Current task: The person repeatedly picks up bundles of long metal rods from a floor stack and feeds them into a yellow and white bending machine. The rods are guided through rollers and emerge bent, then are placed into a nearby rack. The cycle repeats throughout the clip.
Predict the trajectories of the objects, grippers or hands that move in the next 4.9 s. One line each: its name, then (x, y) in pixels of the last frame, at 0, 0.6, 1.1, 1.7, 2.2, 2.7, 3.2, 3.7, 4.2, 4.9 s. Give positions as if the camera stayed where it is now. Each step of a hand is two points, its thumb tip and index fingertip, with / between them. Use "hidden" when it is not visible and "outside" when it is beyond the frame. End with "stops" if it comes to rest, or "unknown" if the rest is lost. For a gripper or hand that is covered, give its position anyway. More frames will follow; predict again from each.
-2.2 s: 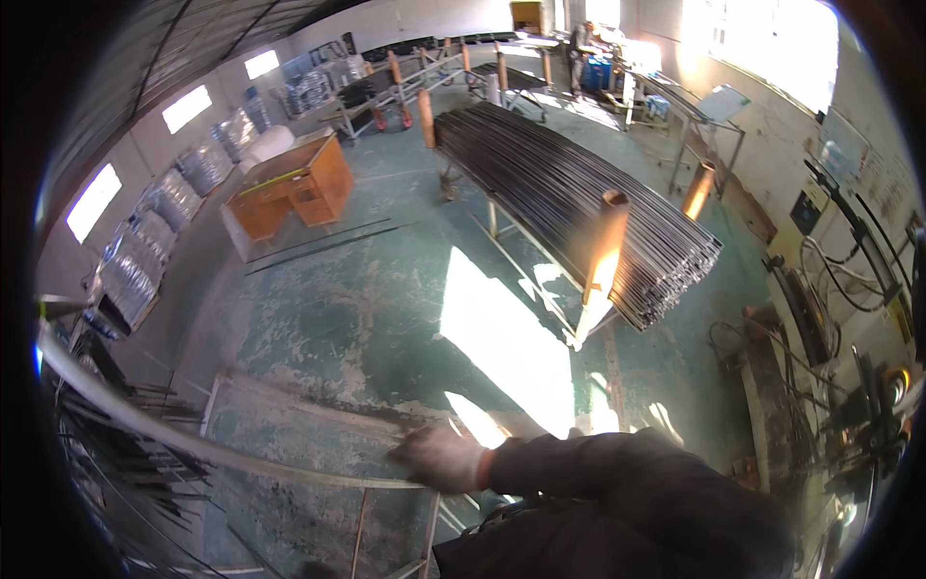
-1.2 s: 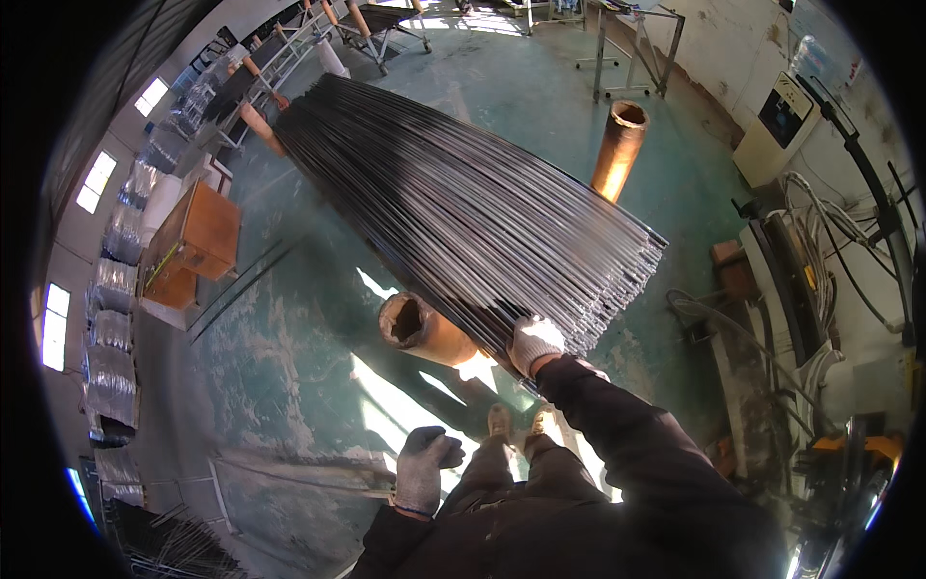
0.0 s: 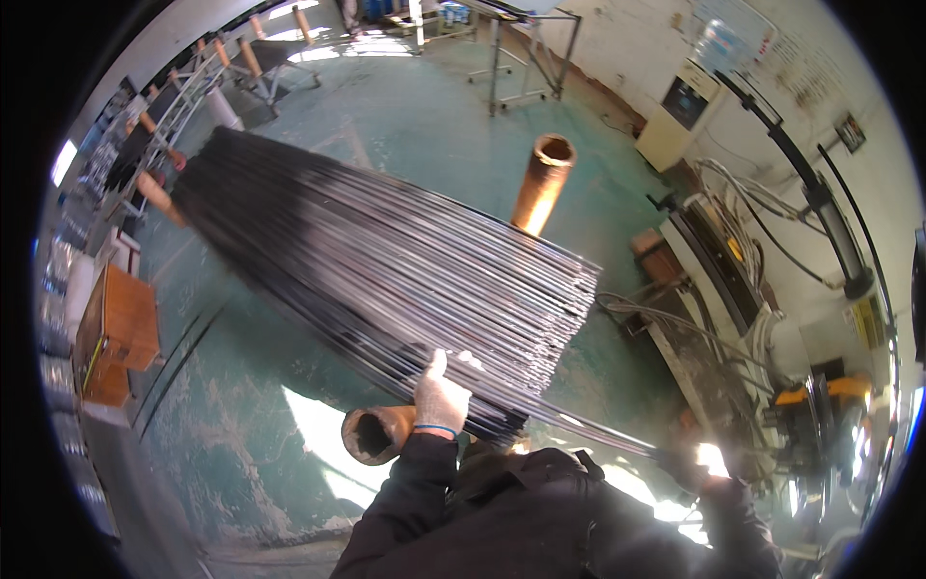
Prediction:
bundle of long dark metal rods: (427, 362) (670, 392) (720, 381) (666, 395) (613, 379) (616, 383) (623, 383) (631, 397) (594, 385) (604, 394)
left hand: (438, 356)/(454, 352) (635, 311)/(641, 326) (710, 299)/(710, 314) (609, 356)/(610, 360) (587, 353)/(593, 353) (588, 370)/(593, 355) (566, 349)/(579, 346) (486, 318)/(495, 320) (546, 356)/(543, 346) (562, 363)/(557, 351)
right hand: (667, 454)/(665, 450) (755, 483)/(757, 481) (764, 502)/(766, 503) (742, 427)/(753, 396) (666, 396)/(661, 393) (658, 401)/(656, 389) (698, 408)/(694, 402) (730, 428)/(726, 423) (636, 394)/(633, 392) (638, 393)/(632, 400)

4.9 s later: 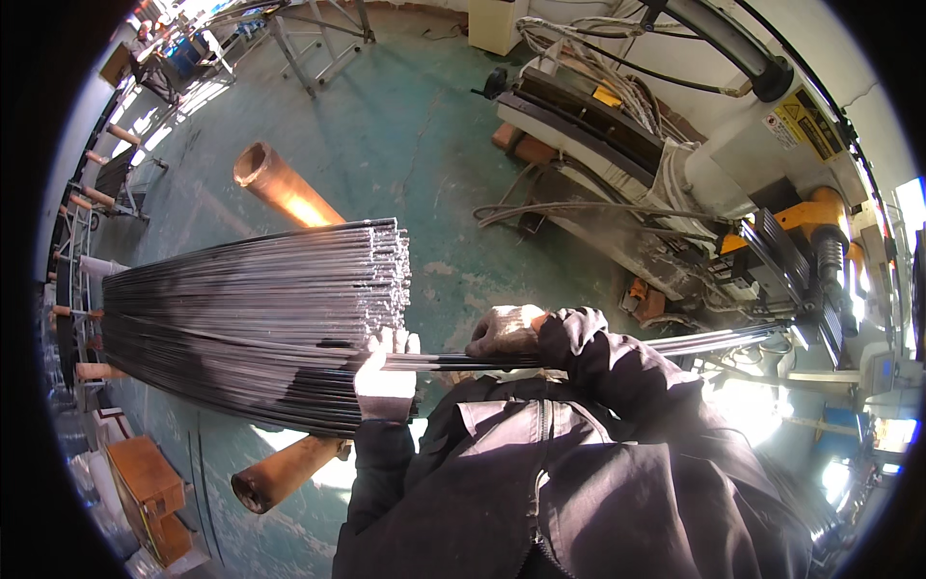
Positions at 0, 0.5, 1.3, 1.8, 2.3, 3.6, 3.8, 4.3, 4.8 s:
bundle of long dark metal rods: (438, 362) (428, 356) (350, 364) (343, 365) (394, 349) (705, 323) (742, 310) (797, 283) (775, 283)
left hand: (380, 349)/(373, 339) (397, 351)/(402, 335) (398, 366)/(395, 345) (384, 352)/(392, 335) (333, 324)/(333, 330) (701, 158)/(688, 155) (667, 128)/(665, 132) (675, 128)/(680, 132) (677, 143)/(661, 158)
right hand: (468, 350)/(480, 352) (474, 365)/(485, 361) (522, 371)/(542, 352) (573, 358)/(585, 348) (561, 353)/(568, 347) (721, 394)/(722, 382) (765, 380)/(766, 369) (827, 316)/(820, 307) (782, 297)/(786, 300)

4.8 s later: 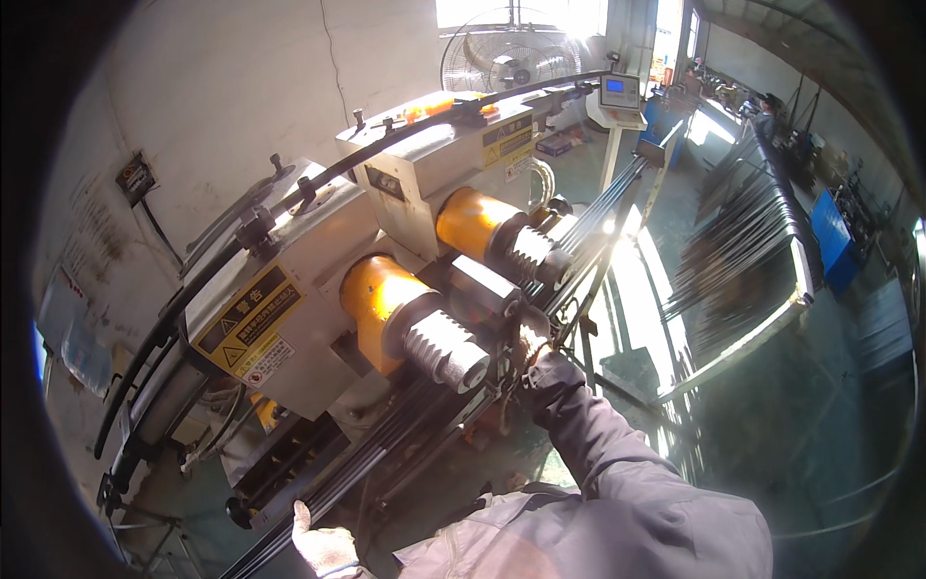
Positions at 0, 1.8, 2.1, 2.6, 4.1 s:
bundle of long dark metal rods: (470, 369) (447, 381) (445, 382) (436, 388) (544, 360)
left hand: (292, 503)/(306, 538) (225, 577)/(225, 568) outside outside (373, 543)/(368, 539)
right hand: (499, 317)/(505, 304) (565, 443)/(563, 450) (569, 480)/(565, 479) (558, 478)/(563, 484) (547, 427)/(552, 422)

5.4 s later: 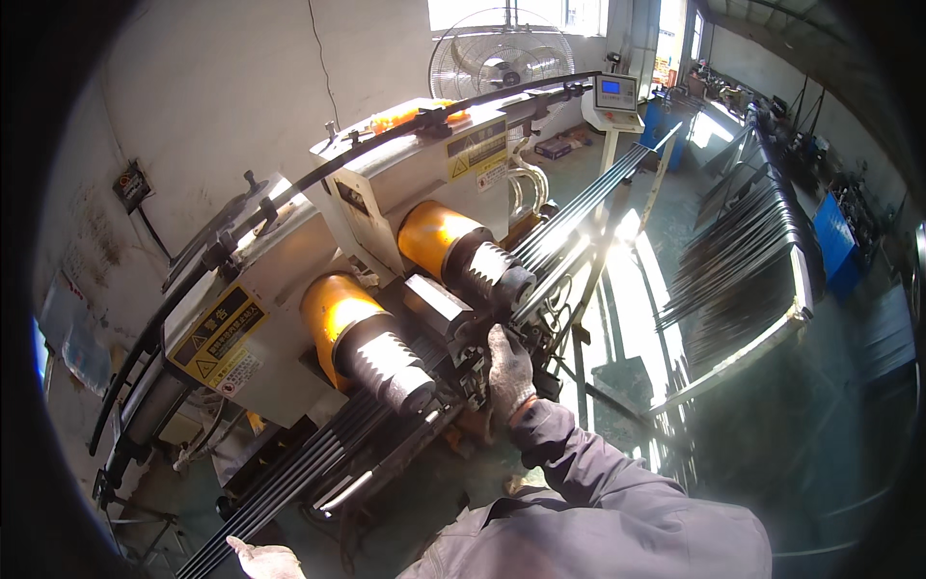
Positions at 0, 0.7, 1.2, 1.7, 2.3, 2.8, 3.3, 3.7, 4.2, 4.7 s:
bundle of long dark metal rods: (456, 336) (454, 330) (465, 322) (464, 330) (471, 323) (455, 332) (449, 337) (451, 344) (450, 348) (484, 384)
left hand: (226, 538)/(251, 563) (108, 440)/(107, 423) (146, 231)/(140, 210) (233, 189)/(218, 161) (226, 188)/(224, 175) (209, 216)/(215, 208) (206, 254)/(193, 226) (189, 256)/(201, 241) (220, 260)/(219, 245) (246, 275)/(241, 274)
right hand: (493, 329)/(481, 328) (520, 307)/(515, 309) (523, 45)/(539, 43) (452, 19)/(444, 16) (506, 111)/(512, 93) (492, 319)/(479, 319) (463, 327)/(448, 312) (466, 319)/(451, 316) (467, 331)/(456, 332) (472, 322)/(465, 327)

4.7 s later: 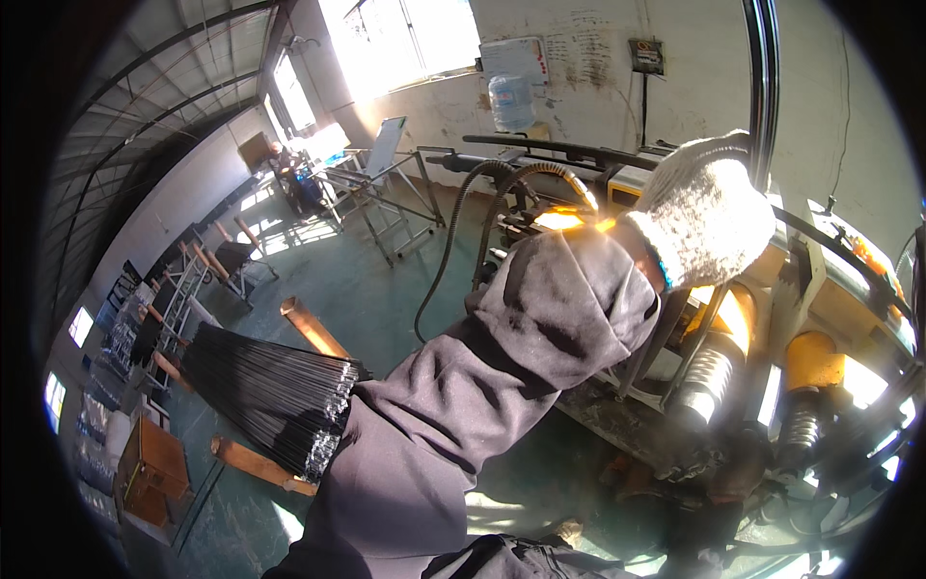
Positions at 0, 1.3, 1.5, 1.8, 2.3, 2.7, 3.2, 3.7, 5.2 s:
bundle of long dark metal rods: (709, 470) outside outside hidden hidden hidden hidden hidden hidden
right hand: (749, 442)/(744, 438) (230, 547)/(235, 542) (178, 569)/(182, 566) unknown

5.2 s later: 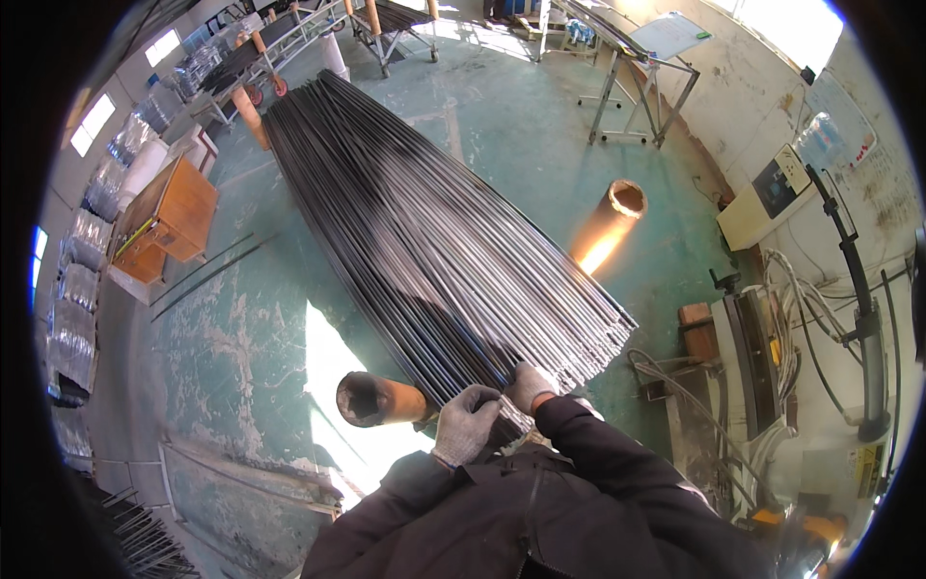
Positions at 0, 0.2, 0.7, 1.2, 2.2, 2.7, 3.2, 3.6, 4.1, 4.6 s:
bundle of long dark metal rods: (420, 282) (424, 281) (462, 334) (592, 423) (786, 542) (776, 560) (778, 564) (768, 563) (751, 565) (791, 550)
left hand: (494, 403)/(496, 398) (477, 394)/(479, 389) (486, 330)/(494, 338) (607, 354)/(608, 365) (805, 383)/(804, 386) (801, 423)/(794, 435) (814, 403)/(806, 408) (800, 437)/(784, 452) (792, 418)/(789, 424) (800, 409)/(801, 415)
right hand: (505, 388)/(517, 380) (505, 383)/(528, 373) (619, 574)/(630, 572) outside outside outside outside outside/(763, 577) outside (704, 574)/(692, 575)

